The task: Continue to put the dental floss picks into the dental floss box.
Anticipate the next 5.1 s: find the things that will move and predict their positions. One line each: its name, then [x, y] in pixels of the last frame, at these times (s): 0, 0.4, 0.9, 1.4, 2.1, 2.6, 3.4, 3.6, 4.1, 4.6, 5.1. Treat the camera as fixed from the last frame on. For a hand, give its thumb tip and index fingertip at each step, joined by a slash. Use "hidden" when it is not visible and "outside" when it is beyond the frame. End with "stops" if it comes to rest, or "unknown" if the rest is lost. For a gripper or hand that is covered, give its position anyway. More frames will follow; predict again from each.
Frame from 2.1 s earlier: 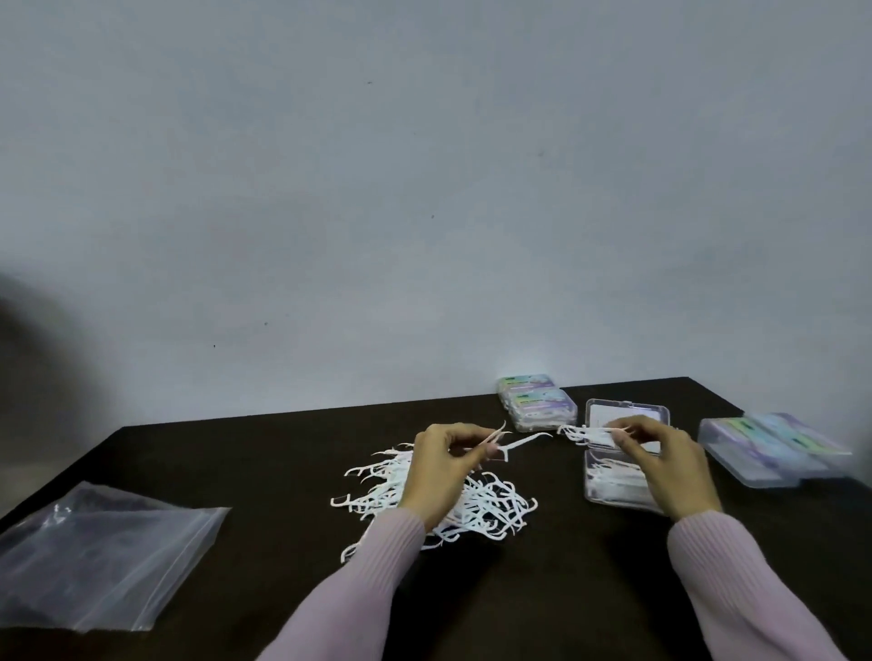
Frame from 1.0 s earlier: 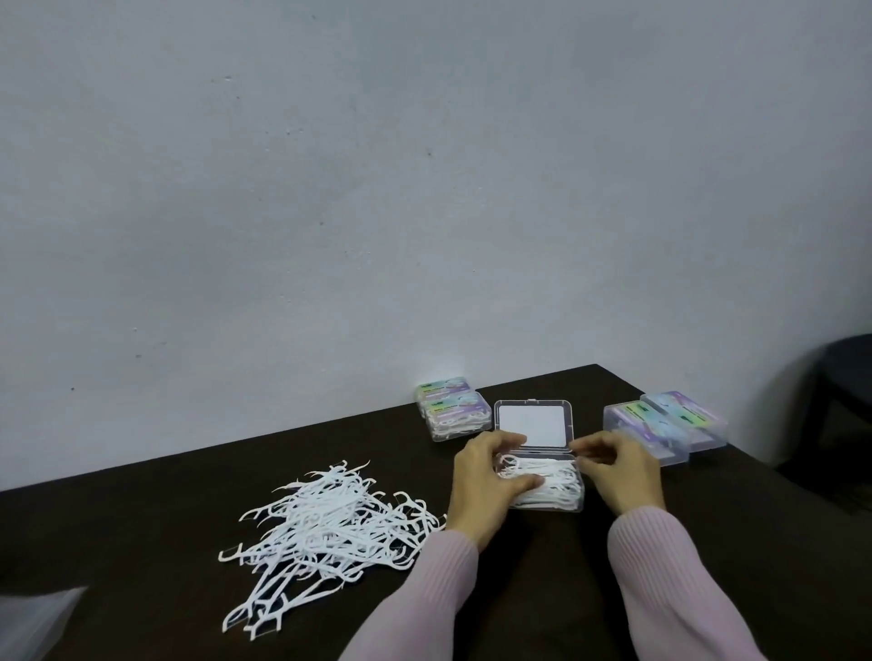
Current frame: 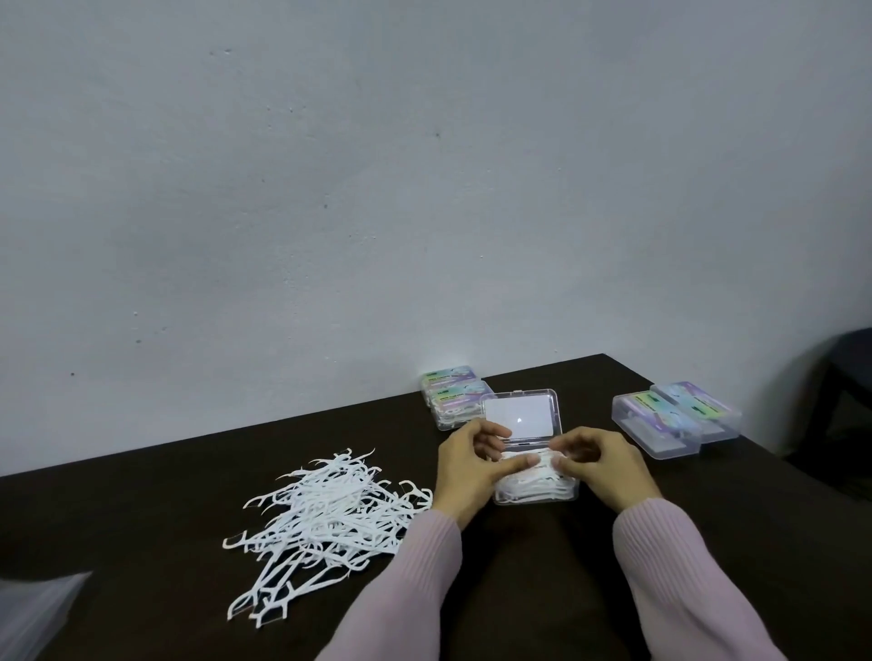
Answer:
small bunch of white floss picks: hidden hidden hidden hidden hidden [340, 492] [388, 428] [439, 422] [534, 435] [544, 432] hidden
small bunch of white floss picks: hidden hidden hidden hidden hidden [305, 508] [318, 474] [376, 457] [506, 444] [521, 445] hidden
left hand: [536, 457]/[513, 435] [497, 456]/[501, 433] [488, 445]/[503, 432] [439, 472]/[465, 466] [311, 529]/[305, 486] [298, 515]/[305, 502] [302, 485]/[306, 474] [354, 468]/[360, 458] [490, 443]/[498, 432] [503, 441]/[513, 431] [492, 449]/[519, 430]
right hand: [551, 457]/[547, 442] [550, 458]/[548, 446] [546, 451]/[541, 444] [484, 460]/[470, 465] [348, 493]/[341, 476] [349, 487]/[341, 476] [406, 433]/[402, 425] [459, 418]/[457, 408] [550, 441]/[541, 427] [553, 437]/[544, 422] [549, 427]/[534, 411]

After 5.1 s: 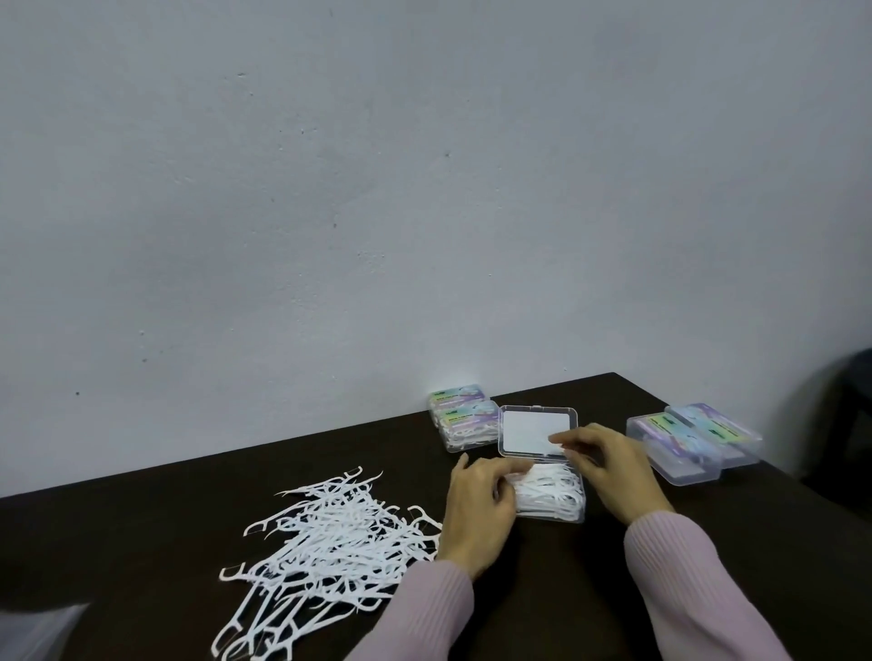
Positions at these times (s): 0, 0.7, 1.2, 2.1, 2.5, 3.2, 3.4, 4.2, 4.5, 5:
few tangled white floss picks: hidden hidden hidden hidden hidden hidden [357, 539] [381, 485] [442, 447] [559, 427]
few white floss picks: hidden hidden hidden hidden hidden hidden [307, 557] [300, 516] [356, 491] [511, 462]
left hand: [504, 474]/[532, 454] [500, 465]/[514, 448] [505, 461]/[517, 448] [487, 475]/[511, 461] [362, 531]/[383, 531] [313, 565]/[322, 526] [314, 555]/[323, 529] [291, 528]/[300, 512] [347, 498]/[348, 490] [504, 461]/[506, 452]
right hand: [563, 451]/[547, 433] [566, 466]/[559, 458] [564, 467]/[556, 455] [529, 458]/[520, 456] [428, 531]/[405, 513] [350, 544]/[346, 525] [352, 543]/[348, 527] [388, 488]/[380, 478] [449, 439]/[447, 425] [567, 433]/[574, 419]

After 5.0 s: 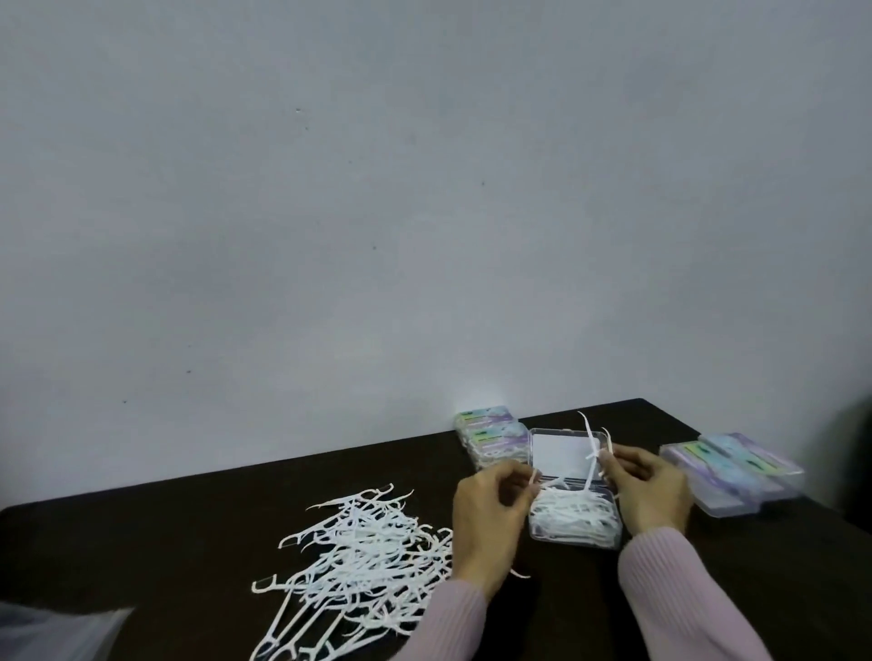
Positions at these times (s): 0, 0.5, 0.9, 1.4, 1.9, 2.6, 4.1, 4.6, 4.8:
few tangled white floss picks: [594, 451] [611, 444] [599, 446] [582, 446] [571, 481] [561, 483] hidden hidden hidden
few white floss picks: [548, 484] [586, 495] hidden hidden hidden hidden hidden hidden hidden
left hand: [541, 483]/[544, 474] [585, 492]/[586, 476] [579, 498]/[569, 465] [553, 472]/[547, 451] [537, 475]/[539, 458] [541, 475]/[548, 448] [558, 487]/[565, 469] [547, 481]/[554, 468] [543, 474]/[549, 464]
right hand: [602, 457]/[609, 443] [619, 443]/[625, 430] [608, 446]/[614, 433] [596, 445]/[601, 432] [586, 479]/[573, 463] [570, 484]/[559, 462] [598, 486]/[593, 476] [590, 489]/[591, 481] [591, 481]/[591, 476]

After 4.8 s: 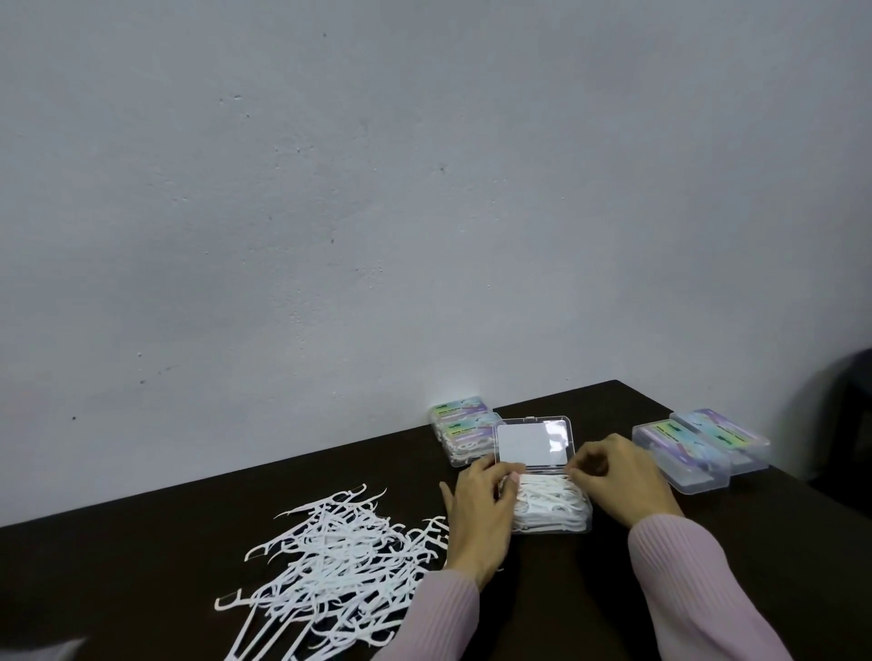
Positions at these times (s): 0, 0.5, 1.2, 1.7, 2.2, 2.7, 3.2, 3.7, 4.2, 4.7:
few white floss picks: hidden hidden hidden [339, 574] [336, 567] [370, 510] [493, 435] [549, 459] [543, 480] hidden
few white floss picks: hidden hidden hidden [398, 575] [401, 537] [464, 476] [537, 461] [572, 457] [569, 473] hidden
left hand: [513, 465]/[520, 454] [468, 495]/[489, 491] [332, 581]/[343, 541] [323, 584]/[340, 558] [321, 565]/[335, 546] [356, 522]/[355, 511] [483, 451]/[476, 442] [542, 463]/[544, 450] [545, 490]/[554, 456] [514, 464]/[506, 435]
right hand: [563, 468]/[563, 463] [484, 483]/[479, 480] [394, 568]/[389, 536] [386, 570]/[378, 550] [405, 533]/[390, 518] [477, 473]/[464, 459] [540, 467]/[529, 452] [574, 462]/[569, 452] [584, 478]/[578, 462] [572, 469]/[566, 458]

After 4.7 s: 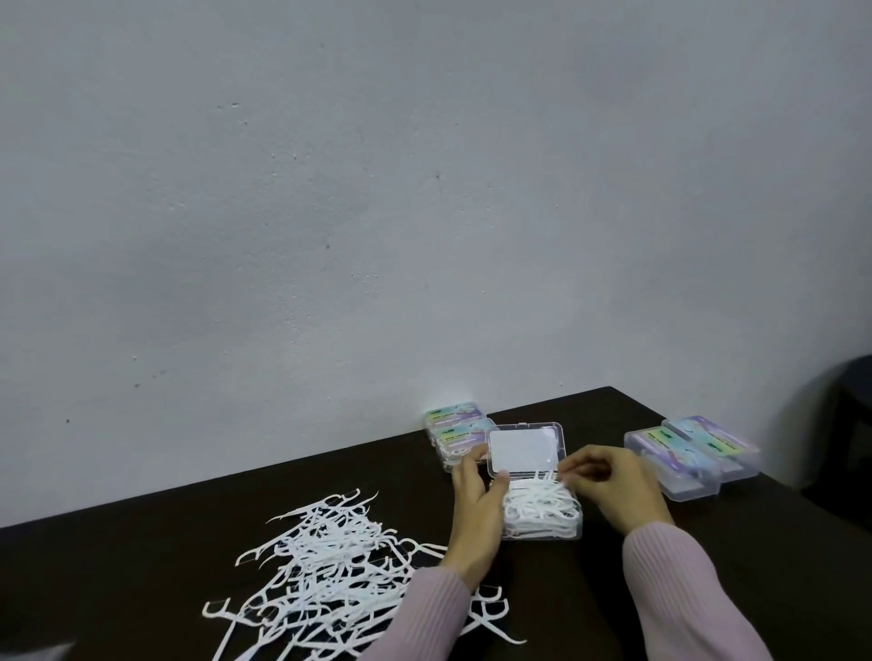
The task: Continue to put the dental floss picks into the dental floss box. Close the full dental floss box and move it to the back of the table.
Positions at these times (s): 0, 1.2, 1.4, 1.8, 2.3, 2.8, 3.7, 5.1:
clear floss box filled with picks: [534, 492] [518, 500] [518, 501] [517, 499] [513, 494] [519, 488] [521, 486] [550, 411]
left hand: [506, 470]/[498, 441] [487, 464]/[495, 463] [485, 474]/[498, 466] [482, 488]/[492, 459] [487, 474]/[475, 465] [504, 495]/[492, 462] [504, 481]/[503, 460] [483, 445]/[486, 415]
right hand: [564, 475]/[558, 464] [548, 494]/[544, 485] [551, 491]/[544, 484] [540, 493]/[542, 475] [544, 484]/[551, 483] [548, 480]/[558, 481] [553, 485]/[553, 473] [563, 405]/[580, 393]

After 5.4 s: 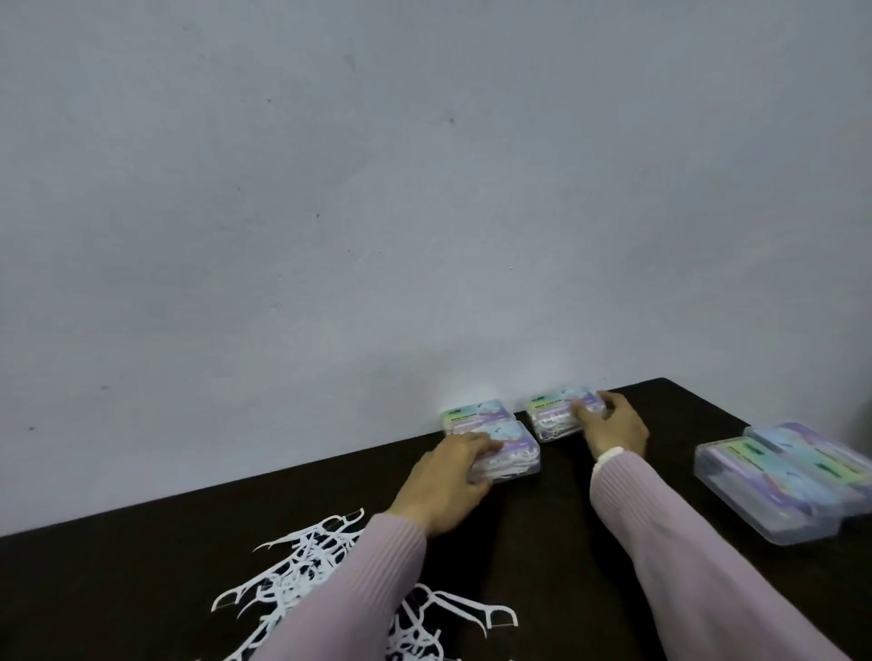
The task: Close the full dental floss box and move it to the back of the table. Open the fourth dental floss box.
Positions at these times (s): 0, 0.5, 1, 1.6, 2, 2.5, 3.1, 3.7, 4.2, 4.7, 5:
clear floss box filled with picks: [564, 412] [546, 412] stops
empty clear floss box: [766, 488] [766, 488] [766, 488] [733, 477] [661, 493] [610, 519] [558, 497] [560, 508] [553, 513] [560, 521] [563, 527]
left hand: [493, 469]/[504, 429] [511, 463]/[514, 428] [641, 493]/[653, 457] [715, 486]/[713, 439] [624, 517]/[642, 458] [565, 550]/[588, 488] [518, 533]/[520, 486] [520, 543]/[514, 505] [479, 506]/[481, 460] [463, 516]/[473, 457] [460, 529]/[474, 472]
right hand: [572, 404]/[600, 393] [566, 427]/[583, 405] [695, 471]/[688, 447] [738, 504]/[734, 459] [659, 513]/[674, 453] [602, 558]/[618, 484] [540, 513]/[570, 448] [528, 538]/[573, 450] [547, 548]/[558, 460] [563, 562]/[592, 479] [570, 540]/[582, 490]

